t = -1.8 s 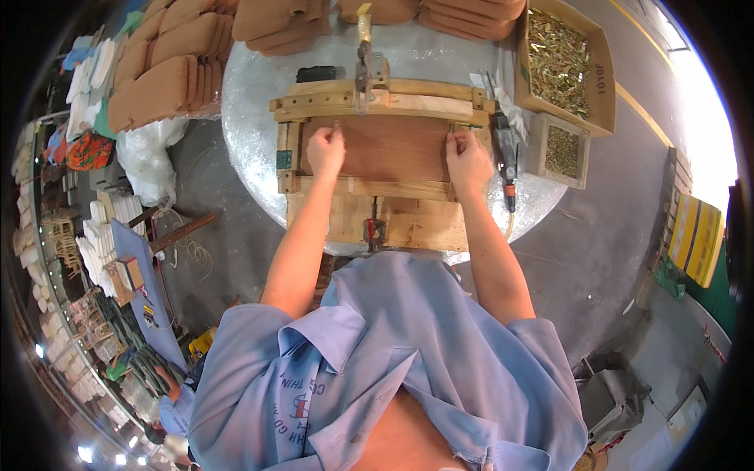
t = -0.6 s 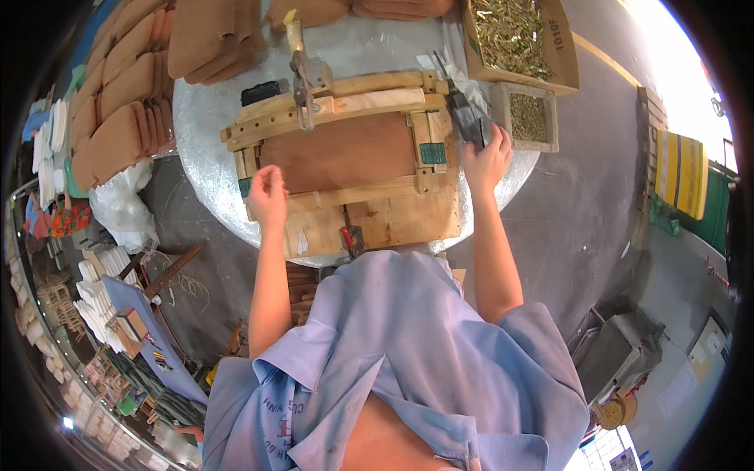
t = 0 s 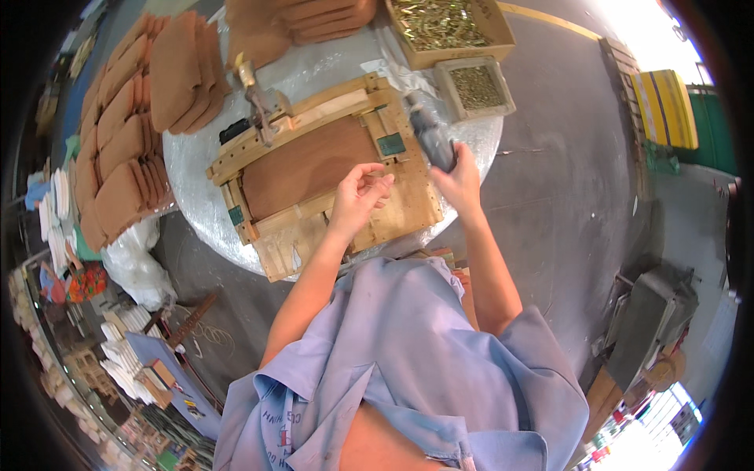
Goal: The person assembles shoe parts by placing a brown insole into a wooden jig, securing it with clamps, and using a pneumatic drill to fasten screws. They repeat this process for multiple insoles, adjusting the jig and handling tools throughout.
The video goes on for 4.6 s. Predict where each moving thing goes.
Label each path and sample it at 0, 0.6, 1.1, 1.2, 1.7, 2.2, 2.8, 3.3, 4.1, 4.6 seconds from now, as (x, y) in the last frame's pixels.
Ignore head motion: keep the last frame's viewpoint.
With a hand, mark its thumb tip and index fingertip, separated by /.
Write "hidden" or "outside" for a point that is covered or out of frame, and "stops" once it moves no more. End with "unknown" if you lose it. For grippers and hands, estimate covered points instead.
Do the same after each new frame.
gray pneumatic screwdriver with air hose: (435, 144) (458, 215) (500, 280) (503, 290) (506, 365) (463, 392) (474, 329) (430, 253) (426, 265) (422, 304)
left hand: (389, 179)/(388, 175) (451, 196)/(453, 199) (465, 280)/(459, 276) (411, 276)/(409, 272) (313, 261)/(319, 264) (313, 257)/(318, 263) (315, 258)/(320, 263) (322, 256)/(325, 261) (313, 238)/(325, 244) (322, 207)/(323, 232)
right hand: (432, 169)/(450, 147) (440, 266)/(464, 236) (508, 294)/(532, 259) (512, 301)/(530, 275) (507, 387)/(526, 364) (474, 408)/(488, 390) (469, 340)/(490, 302) (404, 243)/(423, 225) (398, 255)/(422, 231) (394, 298)/(426, 268)

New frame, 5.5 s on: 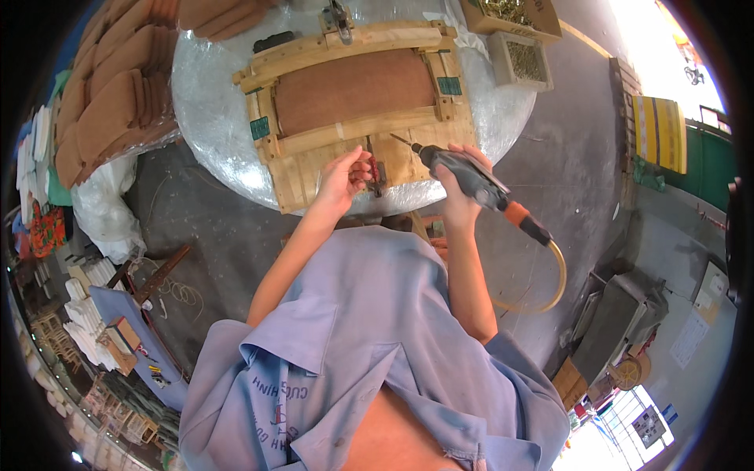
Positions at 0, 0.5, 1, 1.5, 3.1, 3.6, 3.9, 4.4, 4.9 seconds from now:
gray pneumatic screwdriver with air hose: (474, 180) (500, 208) (519, 199) (552, 164) (492, 55) (492, 27) (492, 27) (475, 30) (469, 30)
left hand: (357, 147)/(367, 157) (382, 130)/(394, 135) (388, 132)/(393, 140) (388, 111)/(397, 121) (422, 83)/(424, 69) stops
right hand: (438, 167)/(465, 148) (478, 200)/(506, 175) (492, 194)/(514, 165) (528, 151)/(543, 129) (461, 53)/(475, 34) (459, 30)/(468, 12) (462, 28)/(470, 10) (440, 38)/(450, 16) (435, 39)/(442, 19)

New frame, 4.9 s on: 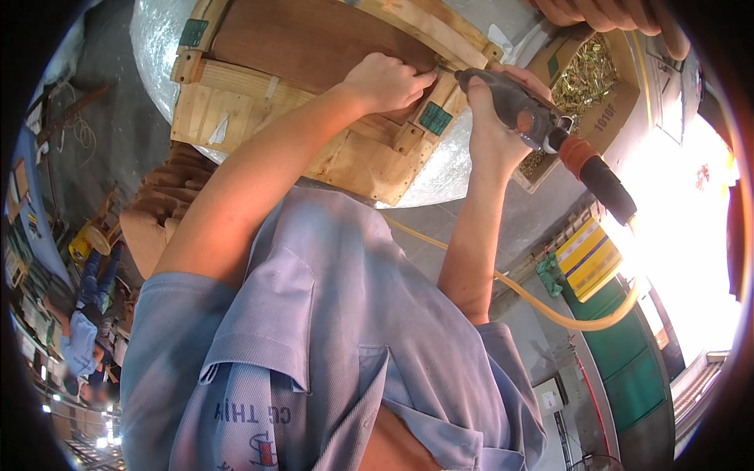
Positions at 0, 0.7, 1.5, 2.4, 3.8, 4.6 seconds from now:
gray pneumatic screwdriver with air hose: (521, 110) (511, 261) (500, 309) (491, 315) (523, 147) (528, 117)
left hand: (418, 89)/(431, 77) (369, 51)/(412, 69) (409, 144)/(425, 155) (419, 133)/(427, 142) (396, 63)/(373, 69) (397, 68)/(374, 73)
right hand: (473, 79)/(507, 67) (501, 253)/(544, 232) (493, 306)/(528, 283) (480, 305)/(521, 292) (492, 115)/(524, 107) (490, 87)/(520, 76)

